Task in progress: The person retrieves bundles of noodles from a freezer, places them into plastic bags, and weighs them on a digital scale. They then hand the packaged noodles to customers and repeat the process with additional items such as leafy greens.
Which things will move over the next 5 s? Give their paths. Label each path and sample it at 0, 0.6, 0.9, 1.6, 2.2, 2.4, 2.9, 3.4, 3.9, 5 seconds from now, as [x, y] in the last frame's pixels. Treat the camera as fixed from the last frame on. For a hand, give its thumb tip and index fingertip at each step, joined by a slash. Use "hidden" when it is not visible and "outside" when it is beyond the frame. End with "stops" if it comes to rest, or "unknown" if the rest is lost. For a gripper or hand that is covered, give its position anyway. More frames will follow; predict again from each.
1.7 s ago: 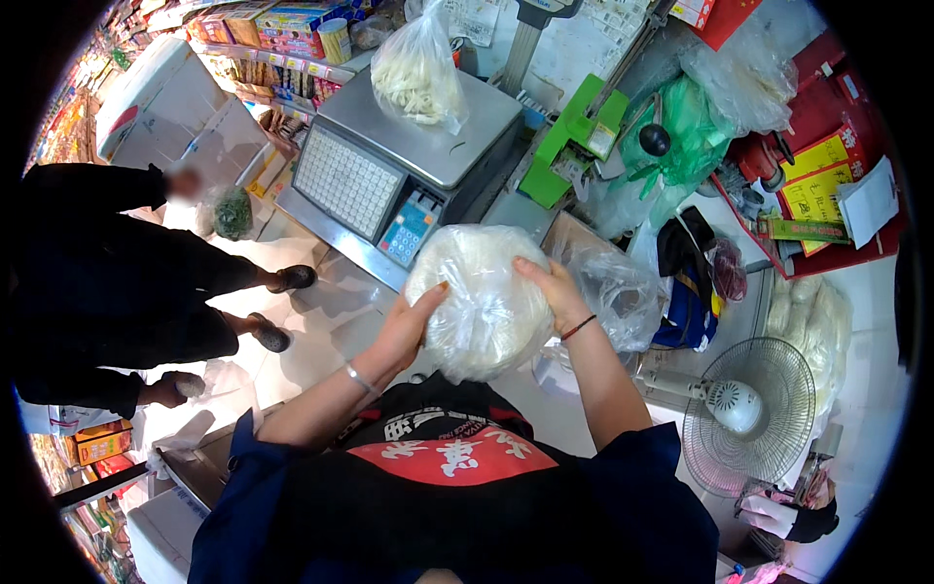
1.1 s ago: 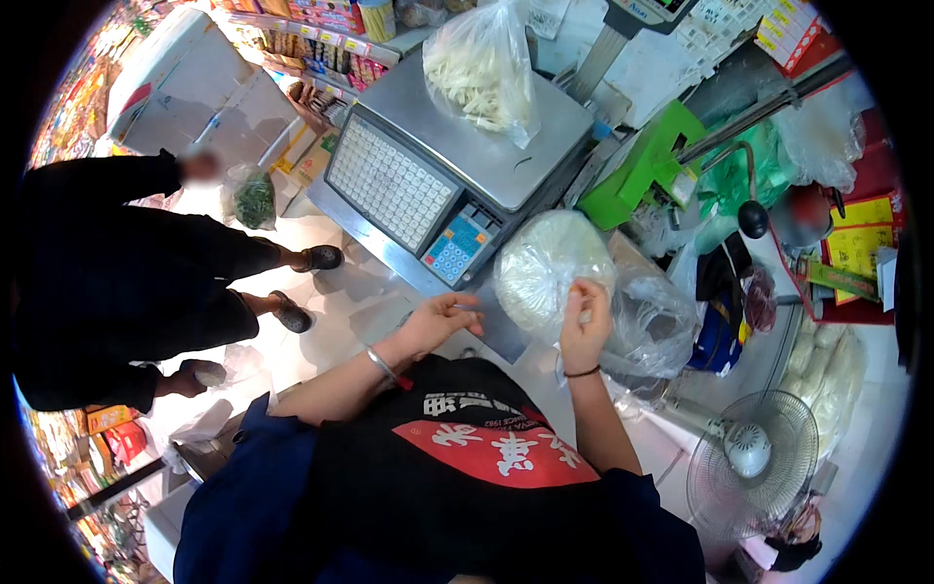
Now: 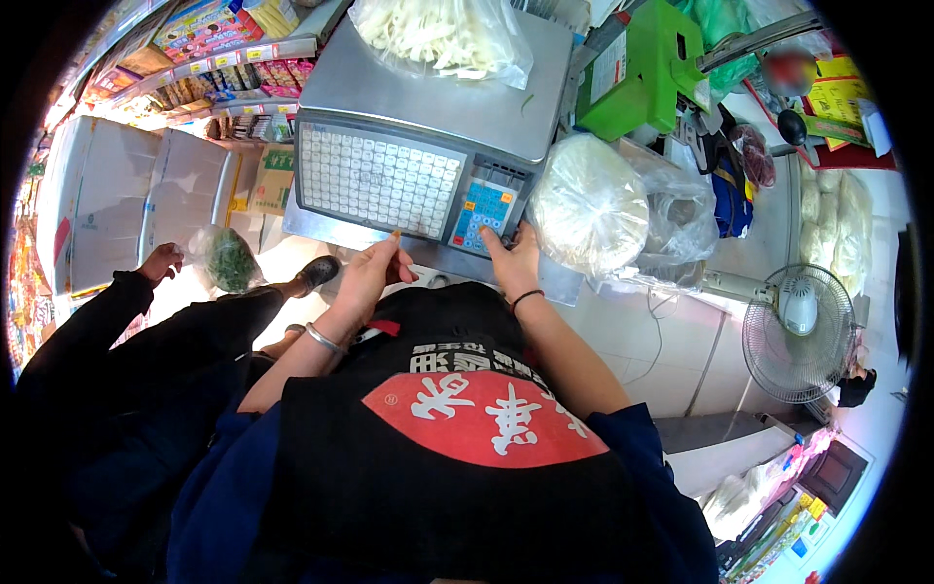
tied plastic bag of wide noodles: [441, 35] [441, 35] [441, 35] [438, 15] [390, 97] [329, 235] [306, 400] [319, 377] [312, 365] [285, 330]
small white price label: hidden hidden [501, 175] [483, 164] hidden hidden hidden hidden hidden hidden
left hand: [392, 235]/[405, 262] [396, 227]/[406, 250] outside outside [308, 22]/[339, 13] [250, 175]/[278, 157] [221, 359]/[242, 362] [228, 341]/[249, 347] [220, 305]/[241, 316] [201, 261]/[218, 276]
right hand: [483, 231]/[508, 220] [488, 217]/[507, 212] [513, 200]/[505, 201] [489, 171]/[484, 179] [458, 121]/[476, 144] [464, 181]/[486, 213] [486, 261]/[498, 283] [494, 271]/[503, 292] [505, 260]/[505, 267] [500, 222]/[506, 223]

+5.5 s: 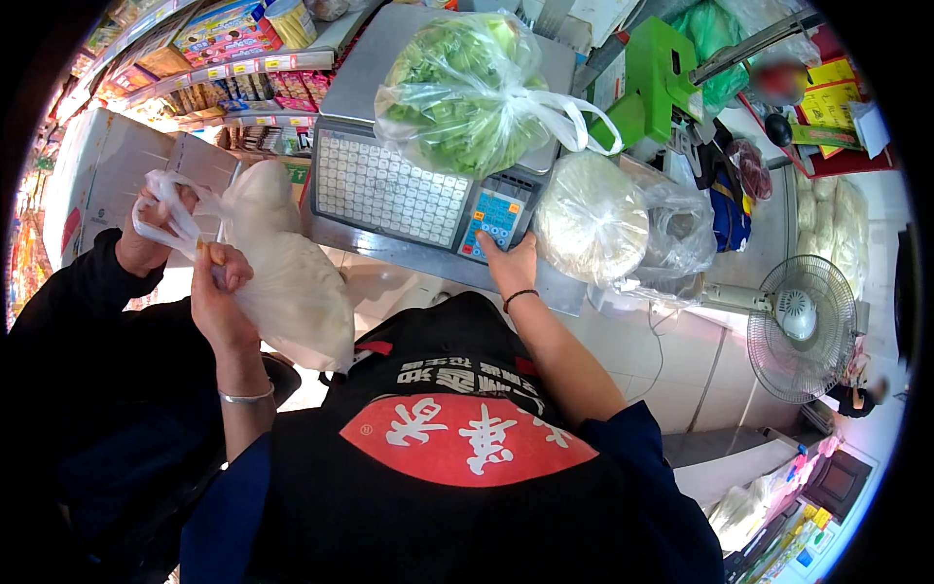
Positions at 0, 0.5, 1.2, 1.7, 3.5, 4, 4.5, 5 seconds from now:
tied plastic bag of wide noodles: [296, 296] [121, 217] stops
plastic bag of leafy greens: [463, 95] [463, 95] [477, 97] [457, 90] [229, 202] [242, 282] [279, 332] [279, 332]
small white price label: hidden hidden [499, 187] [550, 132] hidden hidden hidden hidden
left hand: [202, 246]/[218, 263] [130, 258]/[110, 256] [481, 130]/[455, 32] [427, 99]/[389, 57] [233, 243]/[245, 220] [245, 308]/[260, 296] [442, 269]/[450, 263] [595, 225]/[596, 221]
right hand: [481, 234]/[517, 231] [494, 226]/[517, 223] [503, 190]/[499, 198] [551, 147]/[544, 152] [391, 176]/[380, 177] [653, 227]/[646, 223] [600, 229]/[599, 218] [604, 233]/[609, 225]

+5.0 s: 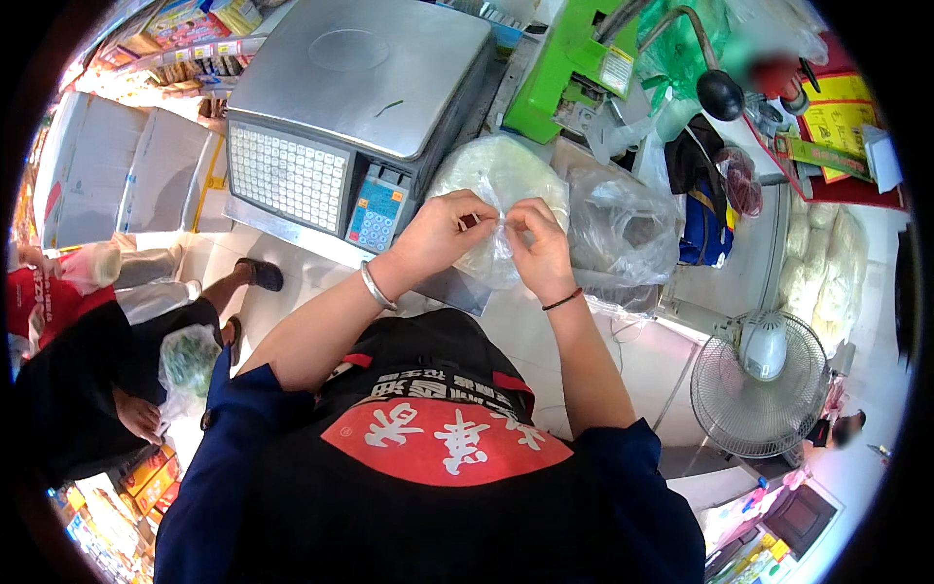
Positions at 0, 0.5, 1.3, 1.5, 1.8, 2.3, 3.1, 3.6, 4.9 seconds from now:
round bundle of thin noodles in clear plastic: [499, 204] [505, 205] [497, 207] [500, 210] [494, 212] [497, 206] [506, 243] [505, 254] [513, 345]
left hand: [490, 220]/[494, 216] [461, 201]/[477, 209] [462, 259]/[455, 243] [427, 294]/[415, 288] [383, 288]/[372, 254] [485, 268]/[483, 225] [475, 259]/[452, 233] [472, 256]/[448, 240] [464, 275]/[472, 248]
right hand: [508, 230]/[512, 221] [555, 227]/[547, 228] [562, 200]/[560, 181] [621, 210]/[618, 201] [604, 239]/[599, 230] [537, 192]/[551, 173] [543, 250]/[542, 233] [546, 247]/[544, 244] [607, 337]/[557, 290]

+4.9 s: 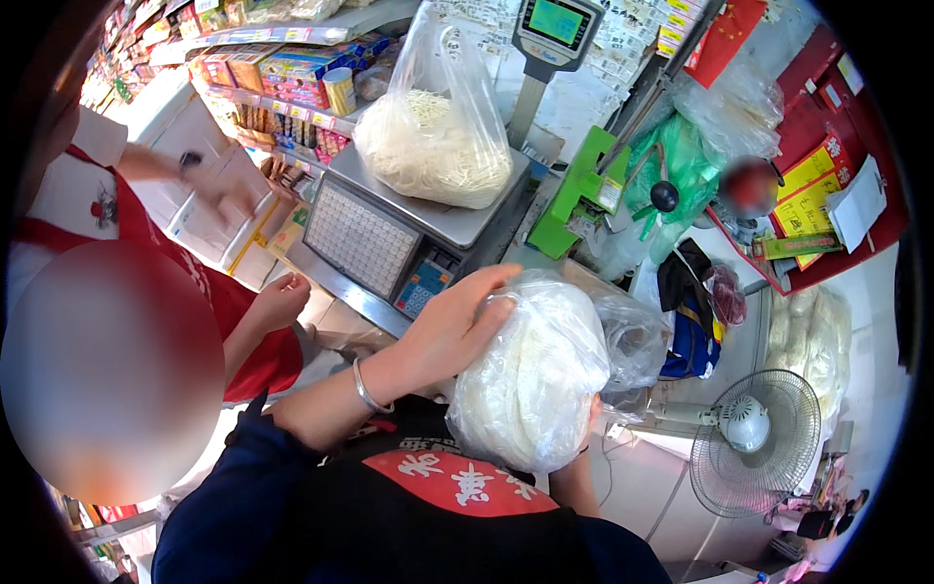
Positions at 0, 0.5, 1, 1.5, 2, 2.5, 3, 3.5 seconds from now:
round bundle of thin noodles in clear plastic: [528, 371] [503, 384] [504, 397] [476, 367] [459, 374] [476, 388] [396, 381] [397, 375]
left hand: [504, 304]/[509, 293] [501, 301]/[500, 304] [525, 317]/[537, 334] [482, 311]/[509, 316] [479, 308]/[503, 310] [470, 307]/[489, 306] [426, 156]/[445, 143] [495, 136]/[523, 165]
right hand: [599, 392]/[559, 360] [579, 404]/[547, 376] [584, 416]/[552, 385] [545, 410]/[530, 376] [551, 344]/[566, 338] [431, 293]/[439, 299] [469, 202]/[470, 199] [578, 309]/[581, 299]

